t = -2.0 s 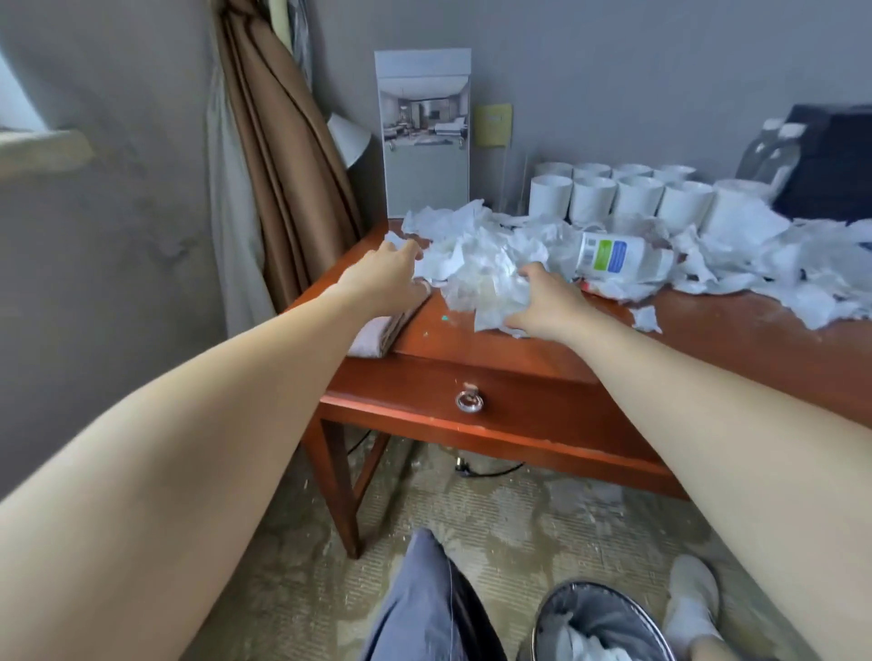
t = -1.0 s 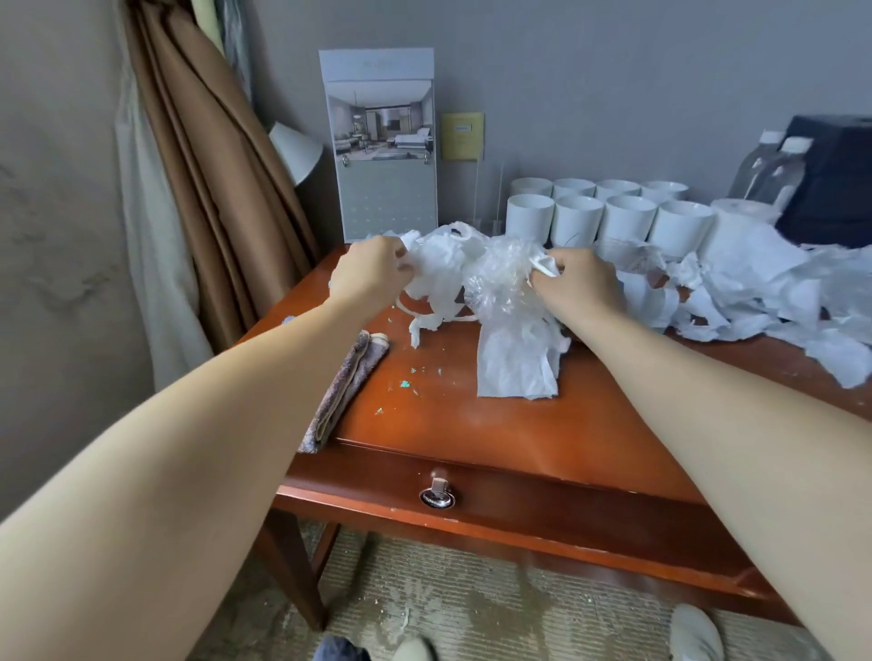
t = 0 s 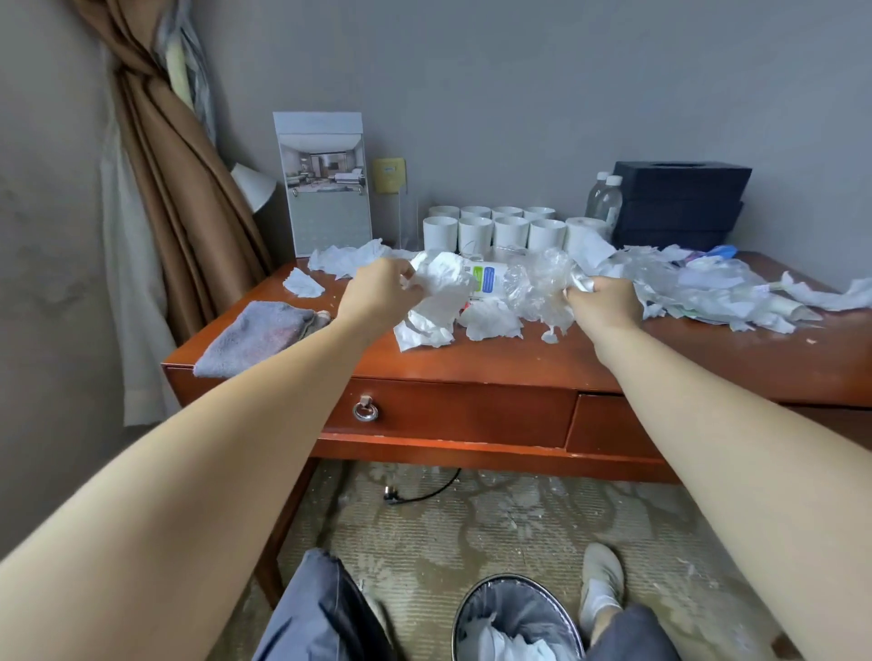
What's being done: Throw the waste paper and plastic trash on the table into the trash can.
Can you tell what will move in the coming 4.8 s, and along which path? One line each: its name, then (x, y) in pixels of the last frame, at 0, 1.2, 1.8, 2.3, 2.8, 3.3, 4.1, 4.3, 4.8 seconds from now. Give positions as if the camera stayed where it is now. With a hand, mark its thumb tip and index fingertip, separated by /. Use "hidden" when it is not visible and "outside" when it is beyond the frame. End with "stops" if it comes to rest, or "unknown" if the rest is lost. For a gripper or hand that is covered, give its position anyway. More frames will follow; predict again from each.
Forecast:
crumpled clear plastic and tissue bunch: (497, 286) (548, 573) outside outside (509, 642) stops
clear plastic bag with white label: (715, 284) (715, 284) (715, 284) (715, 284) (715, 284) (715, 284) (715, 284) (715, 284) (681, 279)
left hand: (424, 285)/(412, 284) (500, 583)/(491, 589) (496, 623)/(497, 614) (492, 646)/(498, 614) (494, 602)/(499, 576) (540, 535)/(548, 511) (681, 303)/(684, 281) (668, 290)/(664, 265) (631, 294)/(634, 294)
right hand: (573, 292)/(580, 304) (584, 579)/(587, 592) (552, 630)/(548, 612) outside/(527, 626) (543, 626)/(540, 610) (595, 564)/(587, 553) (763, 333)/(775, 313) (733, 322)/(749, 291) (702, 311)/(715, 315)

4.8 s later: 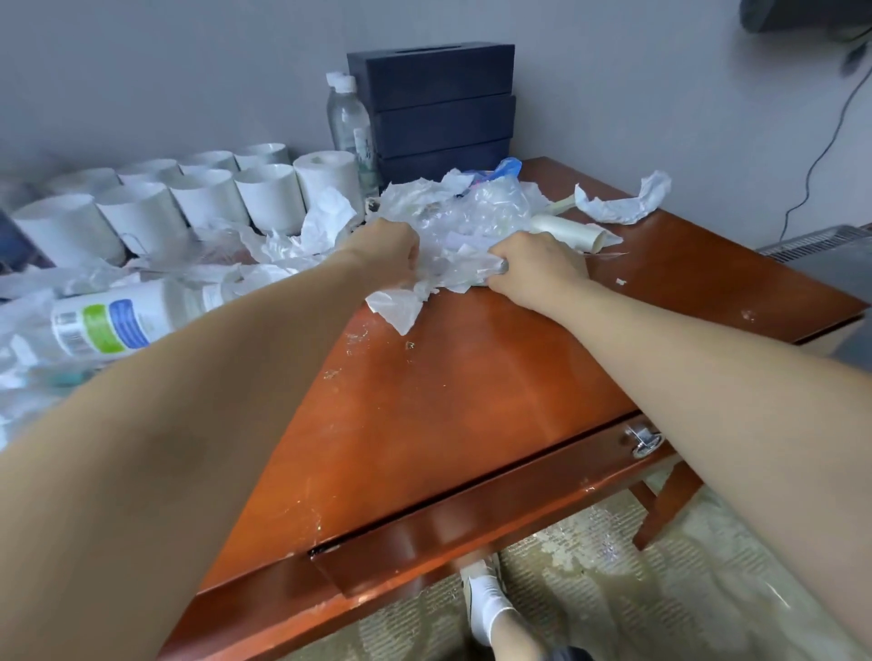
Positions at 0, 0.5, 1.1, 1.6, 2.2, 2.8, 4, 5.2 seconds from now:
clear plastic bag with white label: (461, 229) (448, 140) (311, 261) (310, 266) (203, 255) outside outside outside
green and white wrapper with tissue: hidden hidden (432, 326) (415, 327) (425, 313) (437, 581) outside outside
left hand: (404, 266)/(408, 265) (347, 171)/(360, 168) (188, 306)/(203, 295) (194, 326)/(207, 312) (30, 354)/(52, 342) outside outside outside
right hand: (494, 274)/(510, 282) (492, 199)/(503, 200) (407, 386)/(432, 337) (420, 339)/(421, 332) (423, 305)/(405, 309) outside outside outside

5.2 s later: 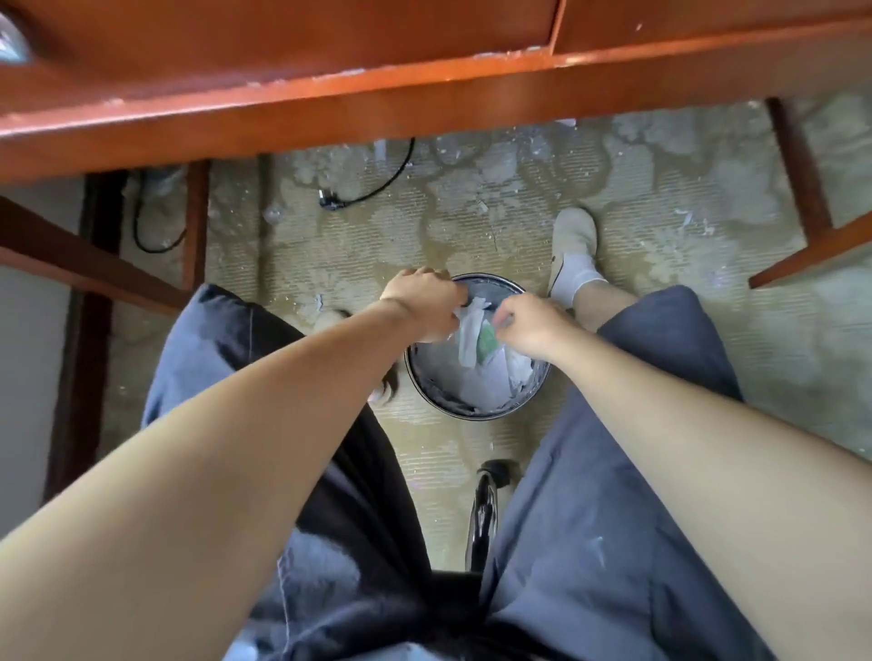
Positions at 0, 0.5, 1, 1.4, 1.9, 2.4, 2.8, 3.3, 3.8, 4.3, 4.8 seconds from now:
torn tissue with green scrap: outside outside outside outside outside outside hidden outside (424, 279) (445, 327) (455, 336)
crumpled white tissue pieces: outside outside outside outside outside hidden hidden hidden (525, 275) (493, 319) (486, 336)
left hand: (452, 309)/(464, 296) (419, 154)/(446, 120) outside outside outside outside unknown
right hand: (501, 328)/(490, 330) (540, 205)/(509, 212) outside outside outside unknown

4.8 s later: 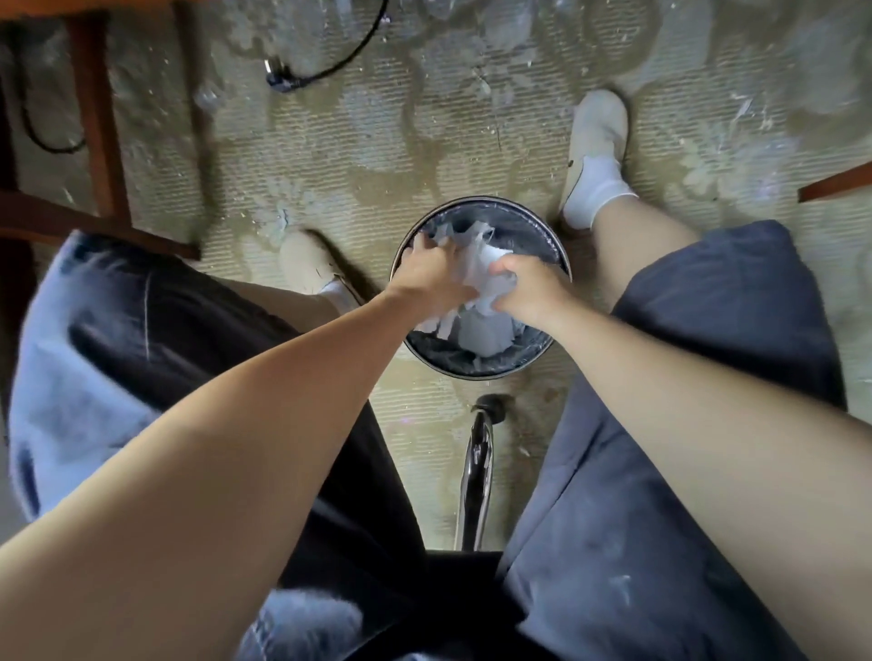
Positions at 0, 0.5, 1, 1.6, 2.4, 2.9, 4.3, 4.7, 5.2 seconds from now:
torn tissue with green scrap: (452, 279) (460, 299) (460, 299) (460, 299) hidden hidden hidden hidden hidden
crumpled white tissue pieces: (490, 279) (493, 322) (493, 322) (493, 322) (493, 322) (493, 322) hidden hidden hidden
crumpled white tissue bunch: hidden hidden hidden hidden hidden hidden (491, 264) (480, 292) (478, 269)
left hand: (474, 292)/(453, 242) (453, 276)/(456, 222) (333, 164)/(341, 37) unknown
right hand: (496, 302)/(484, 271) (511, 289)/(506, 276) (430, 208)/(419, 167) unknown

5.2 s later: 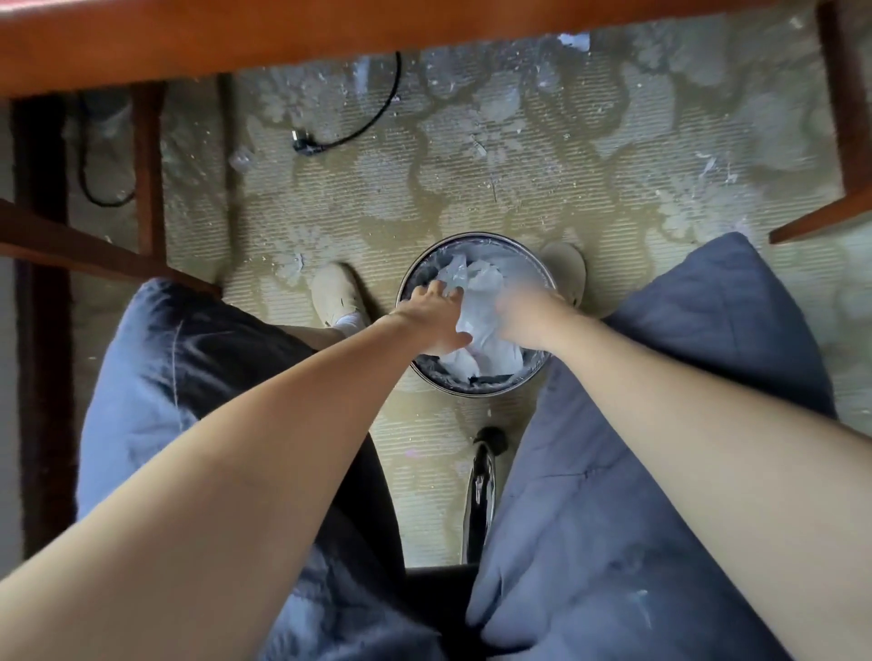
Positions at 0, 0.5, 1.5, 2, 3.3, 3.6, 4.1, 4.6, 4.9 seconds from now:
left hand: (469, 335)/(455, 284) (437, 293)/(438, 228) unknown
right hand: (506, 329)/(493, 307) (514, 286)/(493, 283) unknown

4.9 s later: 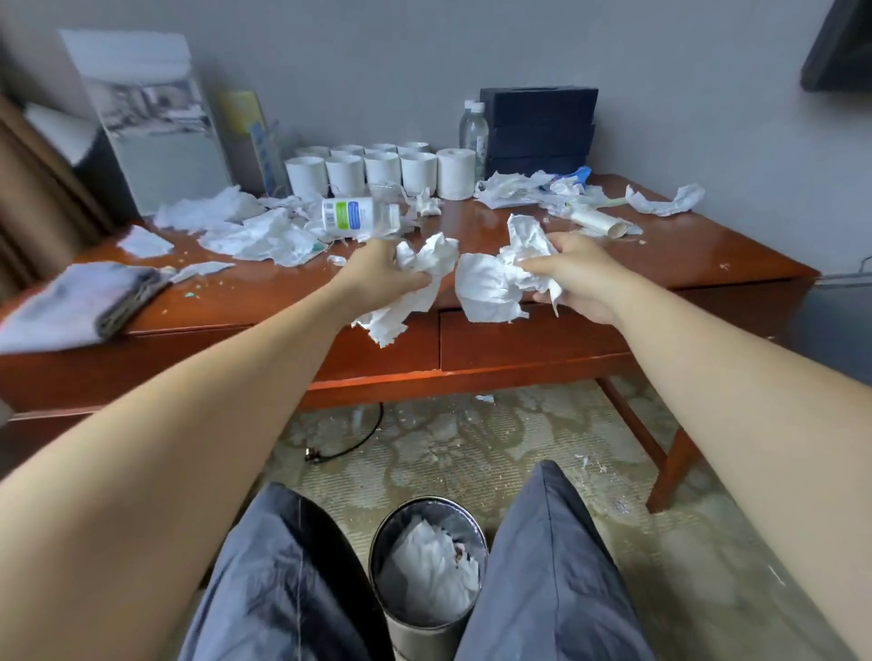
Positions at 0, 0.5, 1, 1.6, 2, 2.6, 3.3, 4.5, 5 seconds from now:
crumpled white paper wad: (413, 279) (369, 453) (403, 521) (423, 547) (419, 565) (419, 565) (419, 565) hidden hidden
crumpled white tissue wad: (507, 273) (442, 424) (448, 496) (447, 553) (443, 577) (443, 577) (443, 577) hidden hidden
rolled white wrapper with tissue: (597, 221) (597, 221) (597, 221) (597, 221) (597, 221) (597, 221) (597, 221) (573, 215) (559, 203)
left hand: (430, 277)/(412, 265) (382, 439)/(369, 433) (413, 509)/(388, 511) (431, 553)/(407, 521) (416, 571)/(412, 537) (414, 488)/(415, 449) (472, 305)/(483, 278) (511, 212)/(510, 173) (500, 204)/(493, 199)
right hand: (517, 270)/(515, 253) (445, 425)/(444, 413) (442, 497)/(449, 484) (423, 558)/(445, 539) (444, 569)/(449, 559) (453, 493)/(453, 489) (532, 312)/(527, 296) (561, 227)/(588, 215) (563, 217)/(569, 200)

